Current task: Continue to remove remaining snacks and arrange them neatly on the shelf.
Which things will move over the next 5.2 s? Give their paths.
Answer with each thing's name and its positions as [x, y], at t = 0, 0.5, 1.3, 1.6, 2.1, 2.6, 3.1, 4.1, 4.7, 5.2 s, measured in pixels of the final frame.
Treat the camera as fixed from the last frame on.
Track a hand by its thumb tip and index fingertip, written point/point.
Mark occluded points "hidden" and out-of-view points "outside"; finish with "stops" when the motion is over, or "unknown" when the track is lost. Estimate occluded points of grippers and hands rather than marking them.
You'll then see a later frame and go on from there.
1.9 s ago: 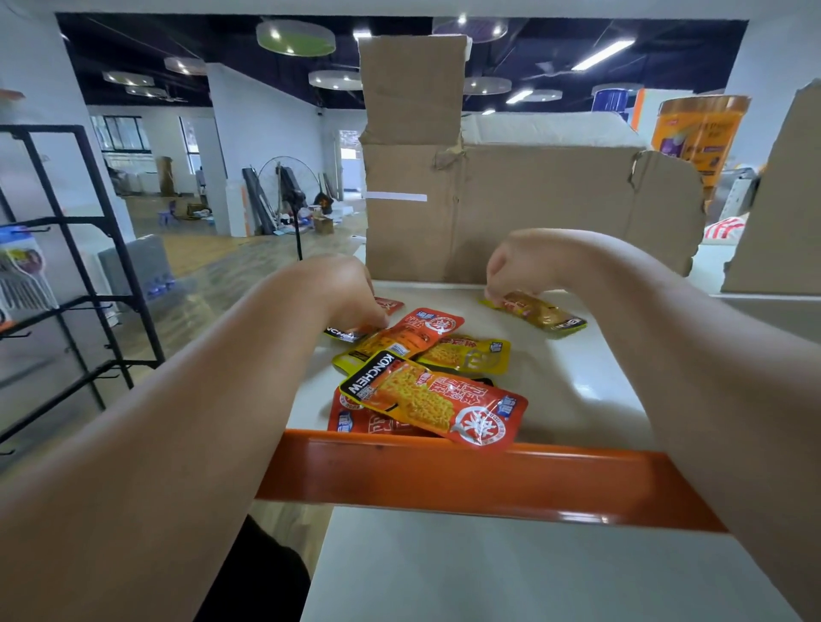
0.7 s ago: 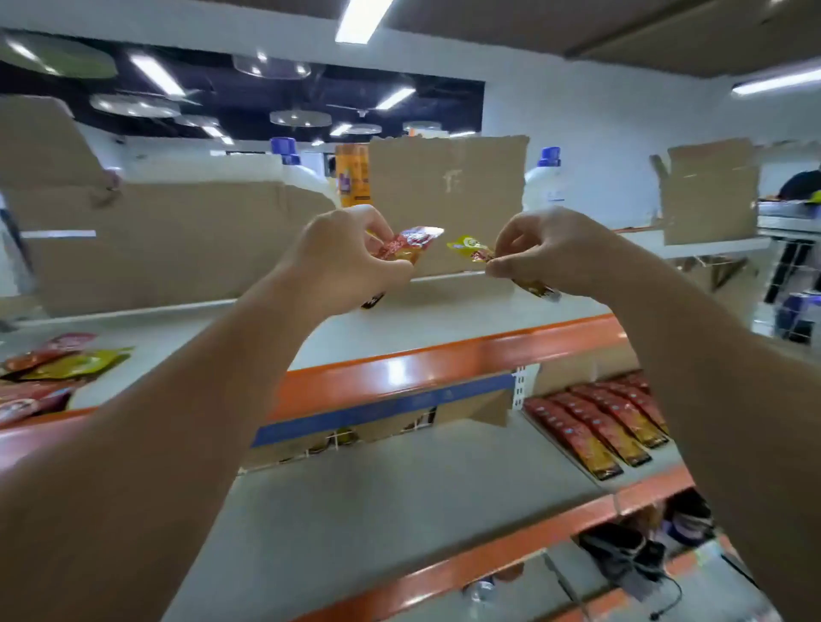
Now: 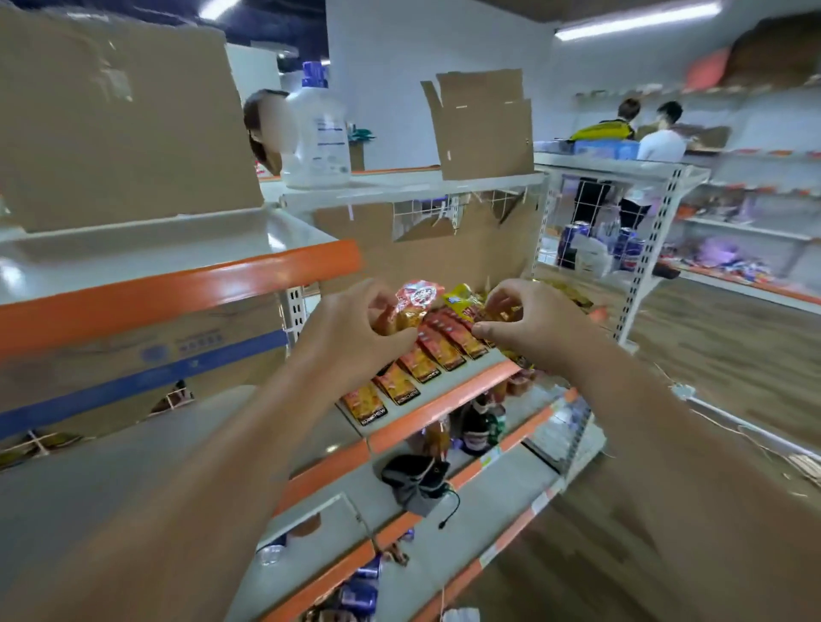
red Konchew snack packet: [409, 309] [403, 317] [434, 348] [435, 347] [436, 349] [432, 351] [435, 349] [444, 351] hidden hidden
yellow Konchew snack packet: [477, 314] [469, 321] [465, 340] [464, 338] [461, 341] [459, 343] [460, 343] [538, 302] [581, 290] [576, 296]
left hand: [418, 332]/[400, 310] [408, 338]/[396, 324] [438, 366]/[413, 354] [435, 359]/[408, 351] [434, 362]/[412, 354] [432, 366]/[412, 358] [437, 361]/[413, 358] [525, 331]/[508, 323] [566, 311]/[548, 307] [565, 311]/[550, 307]
right hand: [469, 325]/[482, 313] [461, 328]/[473, 318] [458, 349]/[463, 333] [461, 347]/[461, 331] [461, 349]/[460, 336] [460, 351]/[459, 338] [460, 350]/[459, 338] [532, 309]/[535, 300] [577, 292]/[580, 287] [572, 298]/[575, 292]

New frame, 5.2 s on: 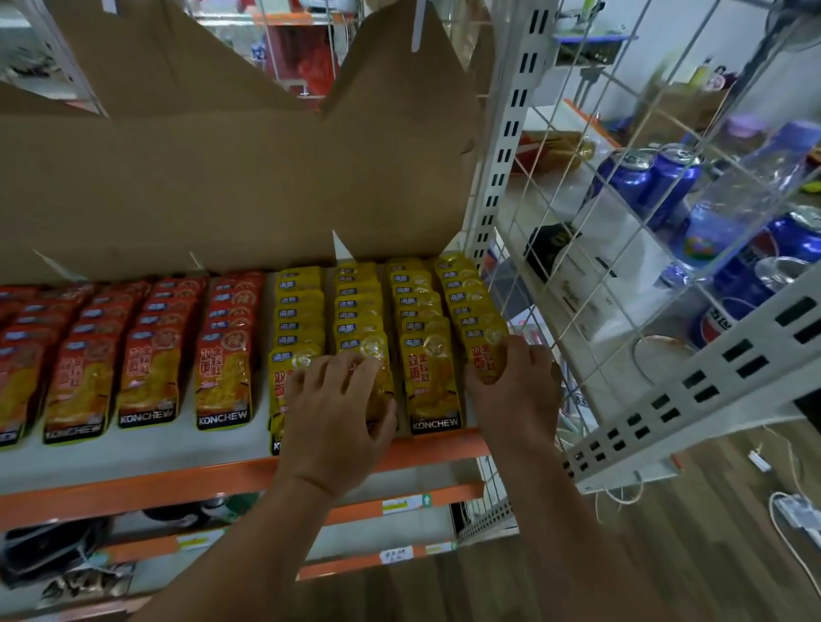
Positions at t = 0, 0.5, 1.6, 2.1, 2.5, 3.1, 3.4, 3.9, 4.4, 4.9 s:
yellow Konchew snack packet: [489, 359] [483, 358] [470, 348] [477, 388] stops
left hand: [387, 402]/[372, 370] [387, 402]/[372, 372] [385, 406]/[375, 371] [426, 417]/[431, 378] [433, 426]/[432, 392] [433, 423]/[434, 392] [435, 423]/[434, 390] [434, 424]/[432, 388] [433, 424]/[433, 379] [435, 421]/[423, 365]
right hand: [469, 364]/[500, 347] [465, 367]/[499, 345] [476, 327]/[472, 319] [441, 312]/[436, 315] [443, 319]/[423, 312] [444, 321]/[422, 315] [442, 315]/[420, 312] [437, 308]/[421, 307] [449, 295]/[442, 295] [450, 383]/[468, 346]

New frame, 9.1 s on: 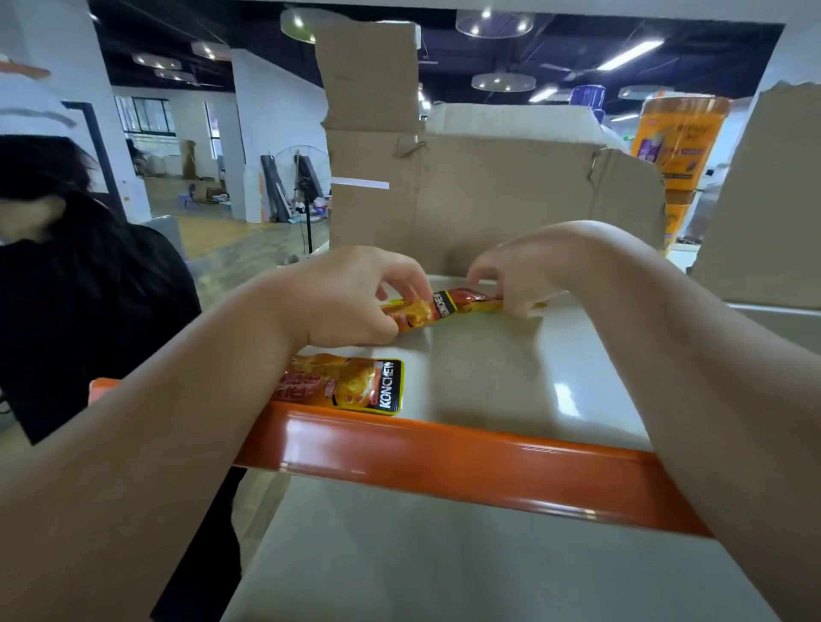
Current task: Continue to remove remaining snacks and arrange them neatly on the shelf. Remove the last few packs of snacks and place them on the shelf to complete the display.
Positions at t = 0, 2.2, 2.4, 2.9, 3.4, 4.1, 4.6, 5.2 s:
red Konchew snack packet: [413, 312] [391, 337] [415, 306] outside hidden outside outside outside
yellow Konchew snack packet: [520, 305] [529, 326] [579, 296] outside hidden outside outside outside
red and yellow snack packet: [470, 300] [444, 296] [444, 296] [444, 296] hidden hidden hidden hidden
left hand: [385, 332]/[433, 309] [406, 346]/[402, 307] [429, 317]/[422, 282] outside unknown
right hand: [522, 313]/[470, 292] [506, 339]/[509, 320] [546, 300]/[554, 292] outside unknown

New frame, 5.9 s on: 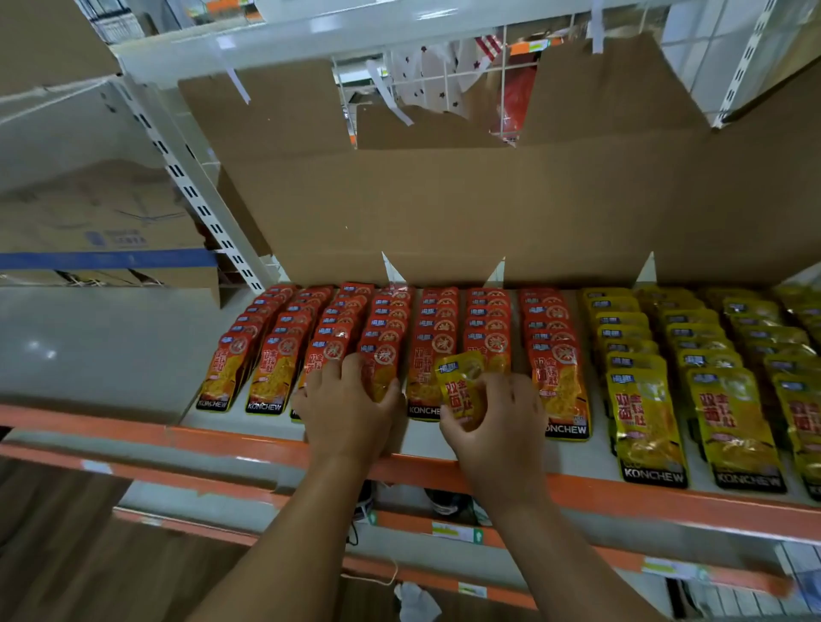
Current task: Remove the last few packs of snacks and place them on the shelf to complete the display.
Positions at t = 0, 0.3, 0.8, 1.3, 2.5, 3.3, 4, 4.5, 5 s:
yellow Konchew snack packet: [463, 391] [462, 391] [460, 391] [461, 388] outside [692, 409] [695, 414] [689, 424] [652, 411]
left hand: [393, 379]/[356, 359] [396, 382]/[357, 361] [394, 380]/[356, 358] [394, 381]/[368, 359] [687, 448]/[662, 410] [651, 439]/[638, 407] [642, 457]/[644, 427] [646, 455]/[636, 425] [625, 432]/[614, 413]
right hand: [445, 407]/[476, 388] [444, 410]/[475, 390] [443, 408]/[473, 389] [443, 406]/[474, 385] [780, 426]/outside [663, 414]/[709, 398] [665, 413]/[713, 407] [656, 427]/[708, 420] [626, 416]/[675, 410]

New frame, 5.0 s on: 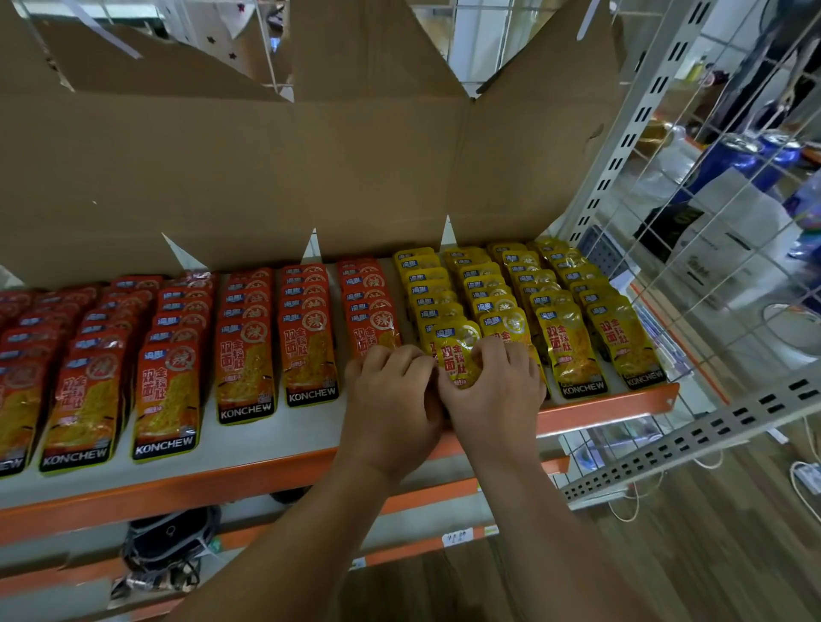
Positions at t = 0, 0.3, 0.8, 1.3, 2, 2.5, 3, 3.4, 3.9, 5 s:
left hand: [436, 383]/[428, 368] [433, 380]/[425, 363] [430, 382]/[425, 363] [424, 383]/[420, 361] [435, 388]/[423, 367] [437, 389]/[431, 359] [439, 399]/[434, 367] [442, 400]/[441, 362] [440, 401]/[451, 373] [403, 364]/[378, 318]
right hand: [437, 369]/[473, 354] [432, 370]/[466, 357] [434, 385]/[469, 372] [432, 379]/[468, 366] [450, 377]/[477, 371] [460, 365]/[472, 358] [454, 365]/[464, 343] [473, 301]/[460, 295] [449, 307]/[442, 312] [399, 313]/[397, 303]

